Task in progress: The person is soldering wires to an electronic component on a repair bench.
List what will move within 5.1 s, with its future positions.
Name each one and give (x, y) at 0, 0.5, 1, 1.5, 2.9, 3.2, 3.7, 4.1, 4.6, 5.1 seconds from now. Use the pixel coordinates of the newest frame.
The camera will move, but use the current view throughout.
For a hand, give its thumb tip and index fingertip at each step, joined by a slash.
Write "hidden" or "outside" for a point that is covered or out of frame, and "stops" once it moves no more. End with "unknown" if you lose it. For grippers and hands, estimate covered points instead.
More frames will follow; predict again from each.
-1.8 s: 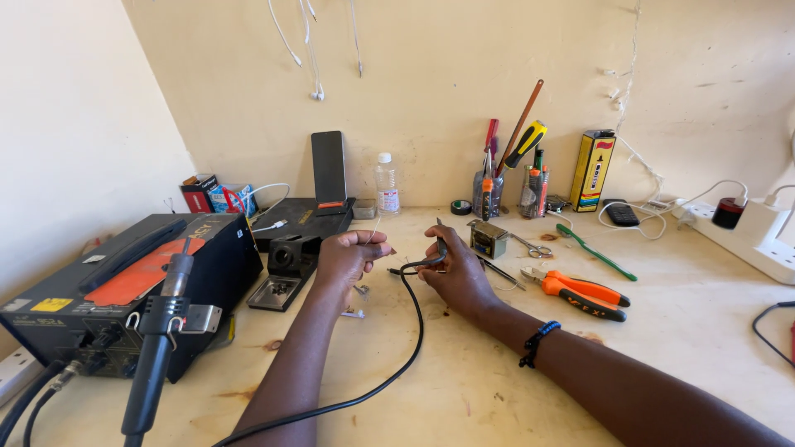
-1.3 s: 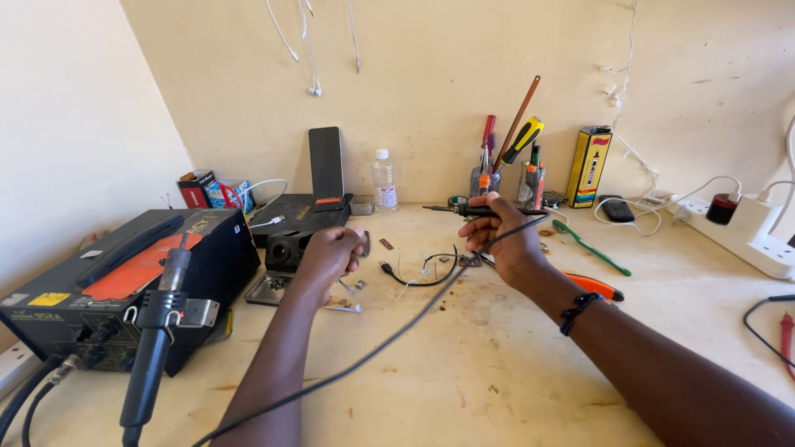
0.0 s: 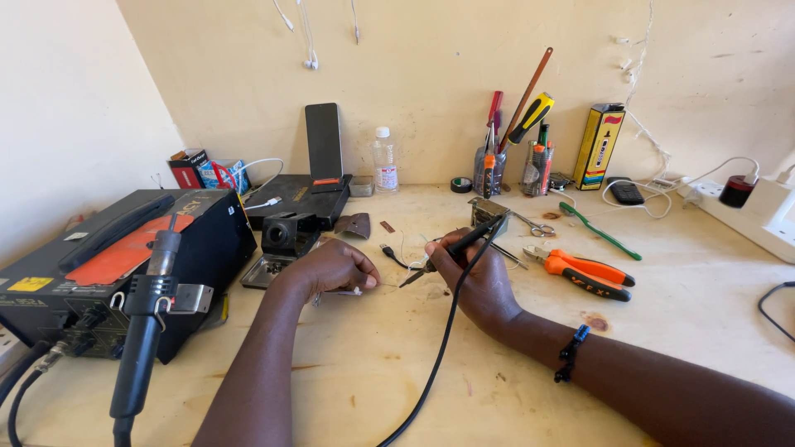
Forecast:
black soldering iron: (452, 250) (452, 248) (450, 251) (448, 254) (444, 260) stops
right hand: (431, 242)/(436, 252) (428, 241)/(433, 254) (424, 245)/(431, 255) (422, 248)/(427, 255) (419, 257)/(424, 260) (418, 258)/(424, 262) (412, 264)/(419, 266) stops

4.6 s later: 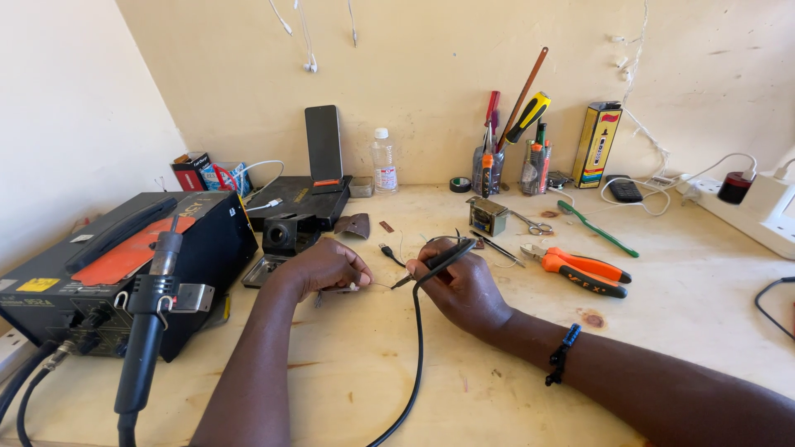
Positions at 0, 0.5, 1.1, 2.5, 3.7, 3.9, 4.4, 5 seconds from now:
right hand: (411, 261)/(416, 261) (411, 261)/(416, 261) (414, 261)/(419, 264) (422, 245)/(428, 253) (419, 249)/(425, 254) (419, 251)/(425, 255) (418, 252)/(425, 256) (421, 246)/(427, 253)

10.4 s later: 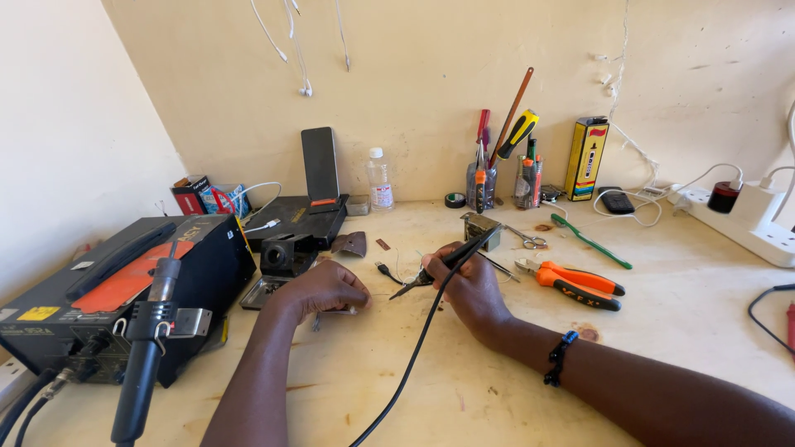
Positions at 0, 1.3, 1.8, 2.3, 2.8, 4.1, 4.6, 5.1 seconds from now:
black soldering iron: (445, 262) (443, 200) (399, 204) (459, 208) (473, 247) (457, 248) (464, 244) (456, 239)
short black cable with plug: (400, 282) (400, 282) (400, 282) (400, 282) (413, 280) (425, 252) stops
left hand: (376, 307)/(369, 301) (348, 245)/(351, 238) (339, 252)/(345, 253) (370, 248)/(374, 250) (371, 267)/(379, 271) (417, 252)/(416, 262) (416, 250)/(421, 259) (415, 252)/(423, 263)
right hand: (426, 256)/(426, 264) (425, 199)/(427, 202) (383, 212)/(384, 214) (437, 211)/(434, 204) (451, 252)/(445, 245) (440, 264)/(438, 240) (448, 262)/(443, 232) (437, 269)/(437, 229)

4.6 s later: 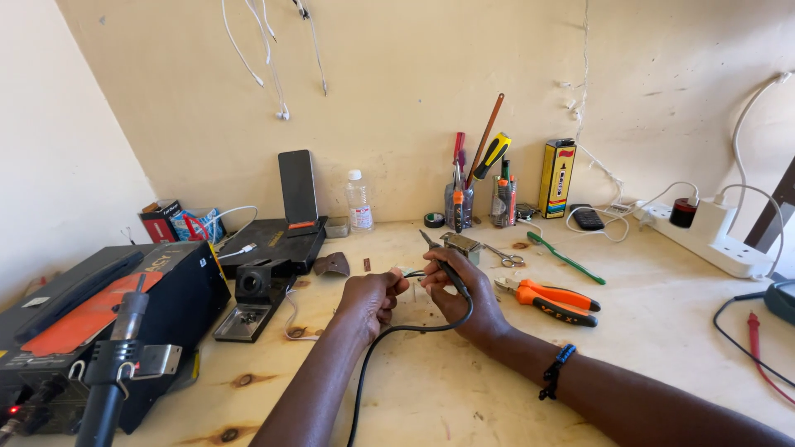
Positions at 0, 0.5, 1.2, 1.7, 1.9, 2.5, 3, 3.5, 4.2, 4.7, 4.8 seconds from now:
short black cable with plug: (412, 276) (410, 275) (407, 277) (406, 289) (416, 288) (408, 290) stops
left hand: (399, 272)/(404, 281) (398, 273)/(406, 284) (392, 271)/(394, 281) (393, 280)/(390, 275) (394, 283)/(391, 276) (389, 292)/(387, 279) stops
right hand: (431, 283)/(425, 253) (420, 291)/(419, 250) (423, 294)/(416, 257) (419, 291)/(415, 261) (437, 254)/(428, 255) (437, 276)/(430, 268) (435, 284)/(424, 276) stops

